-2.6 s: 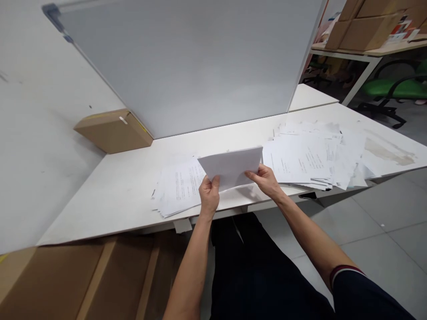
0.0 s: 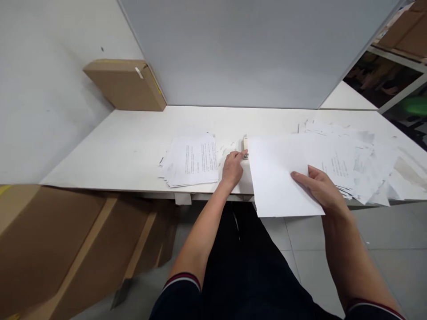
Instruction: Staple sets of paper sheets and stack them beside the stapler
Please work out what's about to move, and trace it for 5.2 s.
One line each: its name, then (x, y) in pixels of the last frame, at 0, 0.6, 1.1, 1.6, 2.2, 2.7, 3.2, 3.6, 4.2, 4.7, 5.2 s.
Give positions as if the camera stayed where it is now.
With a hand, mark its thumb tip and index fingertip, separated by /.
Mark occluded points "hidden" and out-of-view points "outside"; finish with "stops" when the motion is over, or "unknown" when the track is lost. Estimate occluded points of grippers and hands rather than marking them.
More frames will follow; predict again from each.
set of white paper sheets with blank top: (282, 174) (225, 166) (195, 161) stops
set of printed paper sheets: (330, 160) (330, 160) (330, 160) (313, 153) (267, 162) (270, 170) (267, 171) (265, 171) (270, 165) (271, 157) (281, 150)
left hand: (236, 162)/(247, 152) (246, 165)/(247, 151) (239, 162)/(248, 151) (242, 162)/(249, 151) (246, 154)/(255, 162) (250, 162)/(253, 162) (249, 161)/(250, 160) (245, 157)/(250, 159) (252, 160)/(256, 154) (250, 155)/(253, 148) (238, 159)/(237, 149)

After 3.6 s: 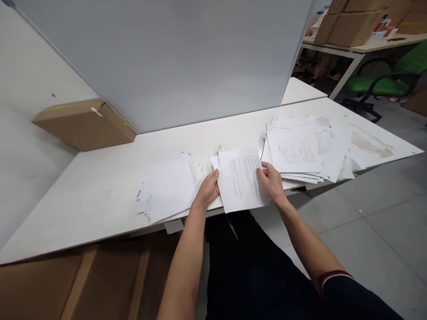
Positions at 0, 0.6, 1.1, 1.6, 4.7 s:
set of printed paper sheets: (242, 179) (240, 174) (238, 167) (241, 160) (175, 187)
left hand: (220, 170)/(226, 170) (223, 172)/(227, 166) (219, 169)/(222, 161) (213, 174)/(210, 164) (219, 174)/(224, 161)
right hand: (258, 169)/(258, 166) (256, 167)/(254, 165) (253, 165)/(249, 159) (264, 157)/(258, 158) (224, 174)/(222, 169)

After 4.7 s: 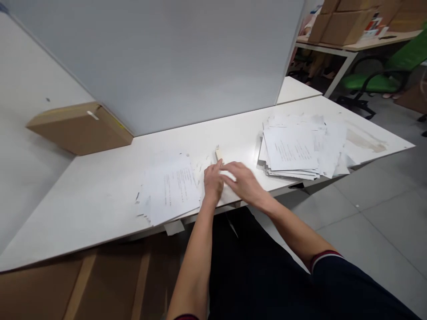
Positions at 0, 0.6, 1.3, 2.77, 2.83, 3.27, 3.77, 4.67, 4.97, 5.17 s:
set of printed paper sheets: (290, 147) (294, 145) (238, 173) (244, 175) (245, 175) (242, 178) (237, 178) (235, 172) (238, 150) (234, 155)
left hand: (217, 174)/(222, 161) (215, 175)/(220, 161) (222, 169)/(227, 169) (221, 170)/(222, 171) (222, 170)/(223, 171) (219, 169)/(223, 169) (217, 168)/(220, 168) (213, 166)/(217, 164) (209, 165)/(211, 159) (212, 167)/(210, 161)
right hand: (222, 174)/(220, 168) (277, 167)/(275, 163) (239, 202)/(234, 202) (256, 169)/(251, 170) (256, 170)/(251, 169) (253, 169)/(259, 177) unknown

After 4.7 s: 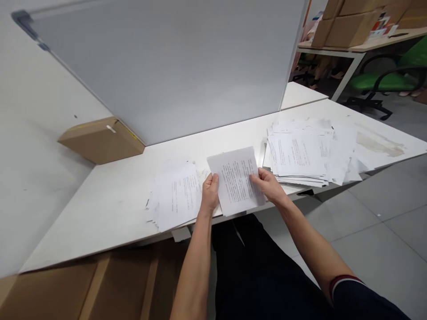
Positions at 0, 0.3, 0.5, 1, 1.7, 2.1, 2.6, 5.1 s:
set of printed paper sheets: (236, 180) (234, 161) (232, 165) (230, 163) (239, 168) (240, 165) (257, 199) (181, 194)
left hand: (218, 173)/(222, 170) (213, 172)/(215, 166) (215, 174)/(214, 168) (209, 174)/(207, 170) (204, 178)/(205, 174) (212, 178)/(216, 171) (212, 175)/(213, 169) (221, 178)/(224, 170)
right hand: (251, 173)/(248, 172) (252, 164)/(249, 162) (248, 168)/(246, 164) (253, 161)/(248, 162) (250, 161)/(246, 161) (252, 169)/(251, 163) (261, 192)/(259, 189) (202, 187)/(201, 181)

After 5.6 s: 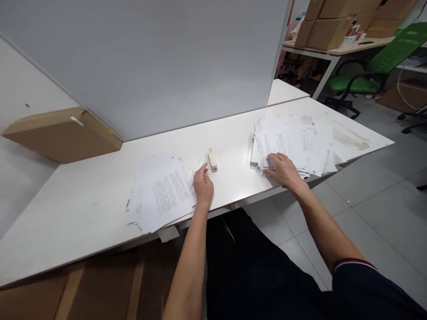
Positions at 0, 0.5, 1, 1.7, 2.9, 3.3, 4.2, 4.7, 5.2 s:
set of printed paper sheets with nearly blank top: (280, 145) (280, 142) (241, 163) (232, 179) (228, 179) (228, 175) (230, 164) (246, 195) (241, 188)
left hand: (204, 175)/(207, 163) (211, 172)/(213, 166) (214, 169)/(224, 170) (215, 173)/(218, 171) (213, 171)/(217, 171) (209, 169)/(212, 168) (202, 164)/(207, 163) (206, 174)/(207, 164) (205, 178)/(213, 165)
right hand: (266, 168)/(267, 156) (274, 159)/(270, 159) (246, 183)/(246, 184) (250, 168)/(247, 172) (244, 166)/(242, 168) (242, 167)/(242, 167) (248, 162)/(246, 163) (251, 187)/(250, 187) (248, 182)/(246, 182)

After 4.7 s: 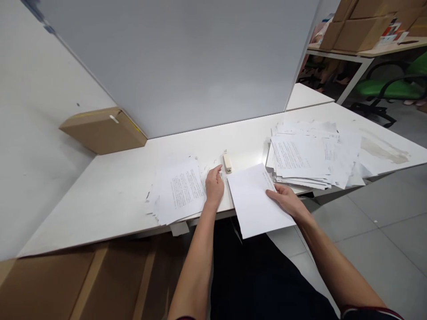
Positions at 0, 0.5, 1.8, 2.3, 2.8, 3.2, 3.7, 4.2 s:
set of printed paper sheets with nearly blank top: (259, 199) (254, 192) hidden (179, 190) stops
set of printed paper sheets: (298, 155) (298, 155) (298, 155) (298, 155) (298, 155) (294, 151) (236, 179) (239, 180)
left hand: (220, 174)/(222, 165) (219, 178)/(228, 166) (221, 179)/(228, 165) (221, 177)/(226, 164) (215, 175)/(220, 164) (228, 176)/(231, 170) (225, 172)/(229, 172) (225, 175)/(227, 172)

